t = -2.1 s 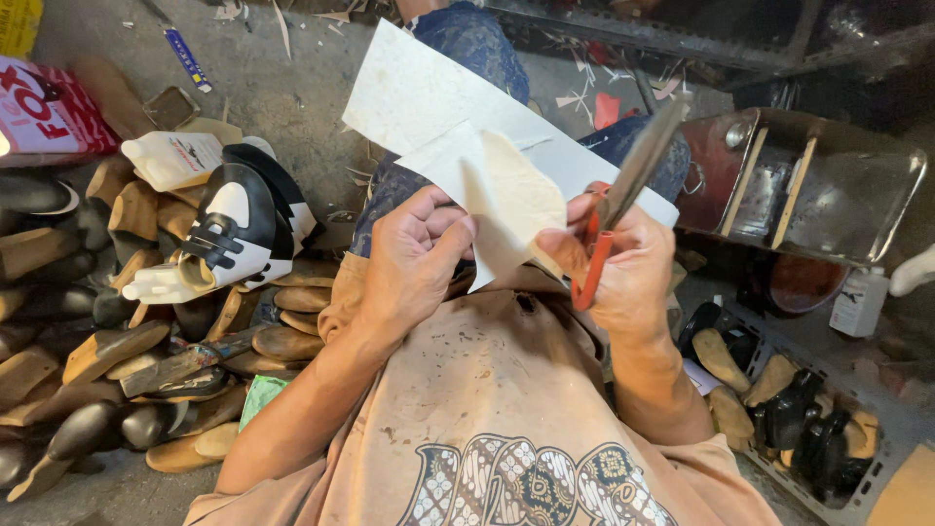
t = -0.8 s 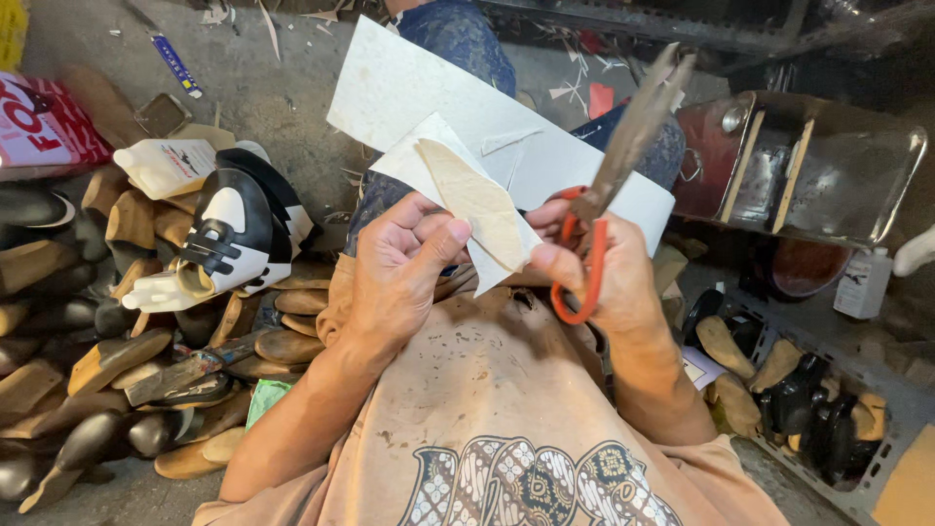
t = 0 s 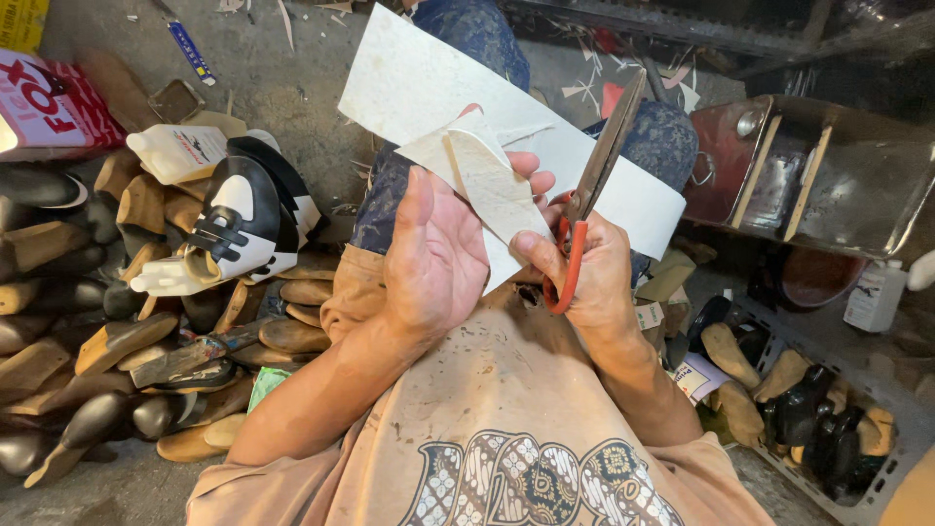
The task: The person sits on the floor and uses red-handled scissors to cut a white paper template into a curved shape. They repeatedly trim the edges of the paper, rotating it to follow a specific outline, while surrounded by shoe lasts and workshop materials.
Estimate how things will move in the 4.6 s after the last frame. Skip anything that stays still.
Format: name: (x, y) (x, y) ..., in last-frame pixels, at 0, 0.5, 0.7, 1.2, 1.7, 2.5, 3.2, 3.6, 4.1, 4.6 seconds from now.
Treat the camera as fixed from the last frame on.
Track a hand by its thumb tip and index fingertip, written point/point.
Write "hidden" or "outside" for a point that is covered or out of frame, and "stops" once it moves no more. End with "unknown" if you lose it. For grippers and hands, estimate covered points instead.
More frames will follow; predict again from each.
red-handled scissors: (580, 209) (586, 220) (610, 212) (630, 204) (593, 197) (535, 261) (546, 264) (549, 264) (554, 272) (557, 275)
cream leaf-shaped template: (494, 187) (487, 200) (487, 201) (485, 203) (484, 205) (423, 135) (444, 146) (457, 148) (467, 156) (493, 179)
small white sheet piece: (460, 175) (461, 187) (490, 271) (502, 267) (459, 196) (413, 132) (434, 141) (445, 144) (455, 153) (474, 172)
left hand: (415, 178)/(472, 119) (503, 220)/(503, 180) (509, 285)/(529, 249) (503, 280)/(519, 295) (512, 224)/(497, 206) (480, 156)/(464, 140) (507, 173)/(487, 150) (516, 181)/(497, 166) (513, 207)/(515, 179) (528, 228)/(527, 207)
right hand: (518, 236)/(536, 237) (521, 240)/(544, 236) (549, 237)/(559, 211) (585, 219)/(580, 207) (531, 241)/(539, 211) (506, 306)/(494, 284) (516, 316)/(519, 311) (522, 316)/(518, 309) (538, 321)/(543, 327) (536, 316)/(525, 309)

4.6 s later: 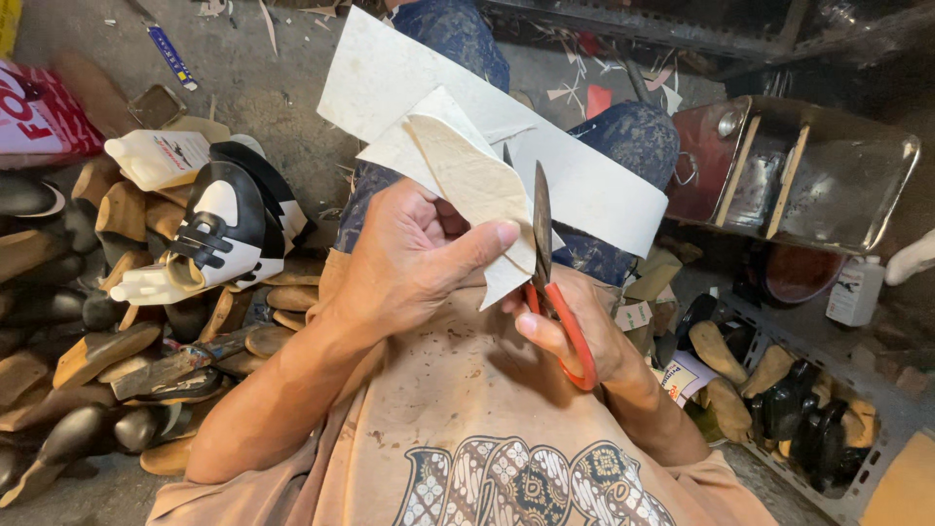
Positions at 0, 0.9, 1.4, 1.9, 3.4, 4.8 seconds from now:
red-handled scissors: (542, 278) (546, 268) (541, 275) (538, 279) (553, 270) (657, 199)
cream leaf-shaped template: (475, 183) (479, 192) (495, 235) (493, 238) (510, 268) (535, 240)
small white sheet piece: (456, 175) (464, 185) (474, 223) (472, 224) (493, 251) (535, 237)
left hand: (511, 231)/(509, 210) (489, 213)/(498, 211) (503, 254)/(500, 266) (496, 239)/(494, 262) (520, 264)/(509, 299) (504, 268)/(503, 210)
right hand: (521, 318)/(511, 312) (528, 315)/(515, 312) (530, 321)/(534, 320) (527, 321)/(533, 323) (531, 308)/(543, 309) (576, 231)/(581, 234)

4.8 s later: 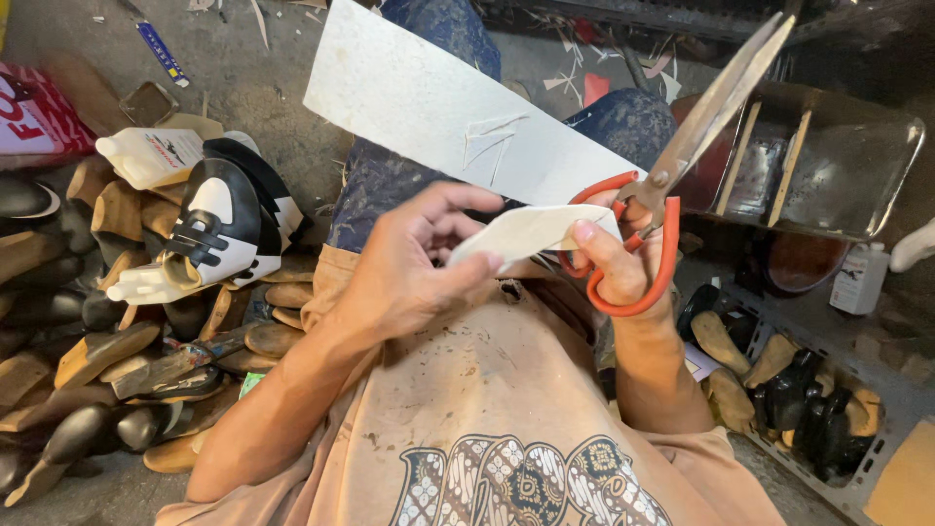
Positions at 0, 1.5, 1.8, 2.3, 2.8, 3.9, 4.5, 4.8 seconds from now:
red-handled scissors: (653, 190) (519, 257) (527, 254) (527, 257) (530, 259) (537, 256) (586, 216) (587, 189)
cream leaf-shaped template: (529, 234) (426, 122) (462, 149) (464, 172) (477, 194) (494, 222) (485, 211) (486, 206)
small white sheet piece: (529, 231) (420, 97) (472, 124) (473, 143) (490, 165) (501, 207) (485, 211) (487, 209)
left hand: (497, 264)/(495, 204) (469, 164)/(457, 128) (497, 195)/(486, 162) (495, 221)/(492, 186) (503, 242)/(503, 223) (513, 266)/(512, 253) (516, 244)/(522, 215) (482, 231)/(501, 222)
right hand: (571, 224)/(576, 227) (496, 292)/(535, 312) (498, 285)/(506, 293) (505, 297)/(506, 302) (510, 298)/(525, 292) (518, 288)/(543, 291) (500, 262)/(514, 228) (507, 234)/(518, 204)

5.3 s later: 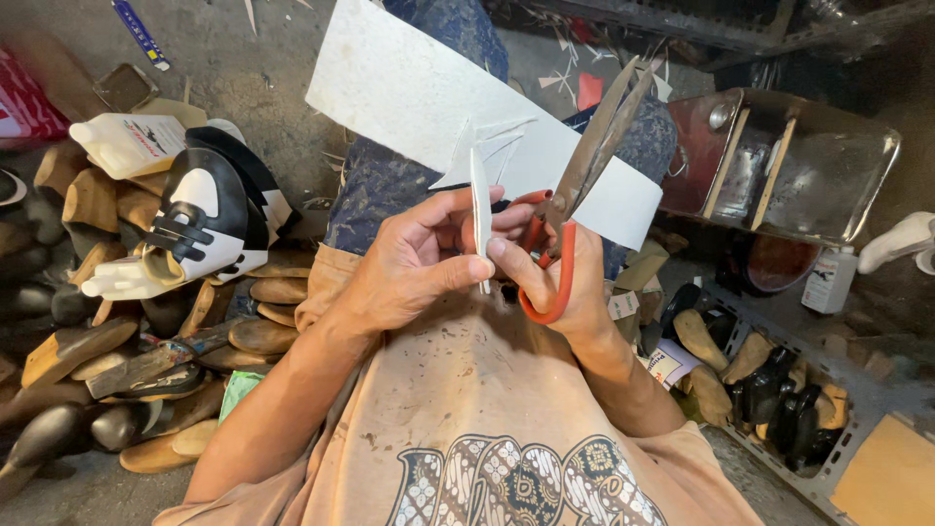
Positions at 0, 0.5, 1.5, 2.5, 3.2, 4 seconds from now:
red-handled scissors: (560, 209) (572, 213) (631, 252) (527, 266) stops
cream leaf-shaped template: (484, 212) (470, 201) (560, 276) hidden hidden hidden
small white sheet piece: (478, 212) (464, 201) (445, 196) (466, 201) (470, 210) (489, 238)
left hand: (492, 257)/(490, 198) (497, 247)/(480, 180) (466, 225)/(461, 191) (486, 207)/(470, 173) (485, 215)/(467, 165) (501, 247)/(485, 162)
right hand: (494, 241)/(499, 218) (481, 241)/(516, 222) (578, 286)/(590, 271) (512, 295)/(483, 297) (519, 308)/(504, 309) (525, 308)/(532, 309)

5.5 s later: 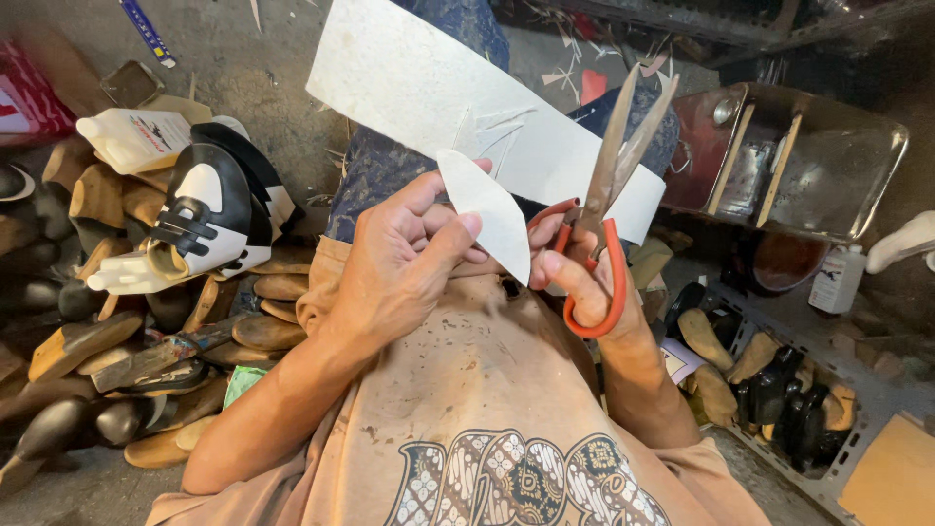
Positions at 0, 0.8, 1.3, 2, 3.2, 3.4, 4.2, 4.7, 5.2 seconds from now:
red-handled scissors: (590, 226) (600, 241) (552, 302) (561, 302) stops
long white sheet strip: (485, 117) (485, 117) (485, 117) (472, 149) (429, 151) (413, 142) (433, 129) (480, 116) (489, 123)
small white sheet piece: (488, 212) (464, 190) (469, 161) (639, 185) (582, 158) (675, 143) (604, 147) (365, 107) (350, 108)
left hand: (475, 216)/(484, 165) (354, 161)/(464, 150) (443, 146)/(450, 106) (458, 159)/(436, 93) (353, 114)/(334, 78) (353, 106)/(334, 71) (343, 110)/(332, 92) (374, 137)/(370, 93) (386, 125)/(390, 115)
right hand: (545, 256)/(535, 247) (568, 255)/(586, 250) (562, 331)/(571, 299) (631, 209)/(630, 210) (594, 179)/(593, 166) (672, 165)/(677, 157) (618, 160)/(630, 151) (388, 101)/(389, 88) (380, 104)/(381, 90)

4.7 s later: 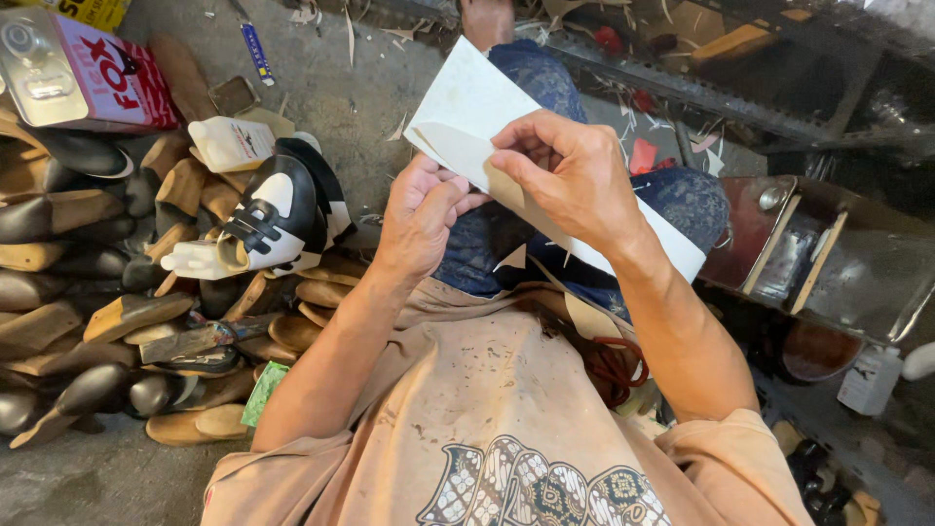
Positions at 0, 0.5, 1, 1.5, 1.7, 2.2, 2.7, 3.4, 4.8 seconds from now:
red-handled scissors: (606, 361) (606, 361) (583, 351) (656, 443) (564, 344) (501, 249) (489, 252) (510, 244) outside
long white sheet strip: (541, 168) (549, 175) (541, 188) (538, 154) (548, 149) (534, 157) (526, 167) (527, 184) (680, 525)
small white sheet piece: (467, 158) (459, 158) (462, 164) (467, 135) (476, 120) (463, 147) (456, 158) (451, 180) (501, 149)
left hand: (466, 182)/(469, 145) (484, 176)/(488, 168) (473, 164)/(472, 157) (477, 141)/(481, 127) (488, 124)/(488, 109) (467, 150)/(462, 128) (457, 157)/(450, 136) (453, 179)/(449, 160) (511, 169)/(513, 167)
right hand: (494, 159)/(497, 148) (487, 160)/(491, 149) (602, 400)/(608, 369) (631, 465)/(657, 453) (564, 368)/(535, 410) (495, 264)/(450, 274) (478, 274)/(438, 280) (488, 263)/(457, 287) outside

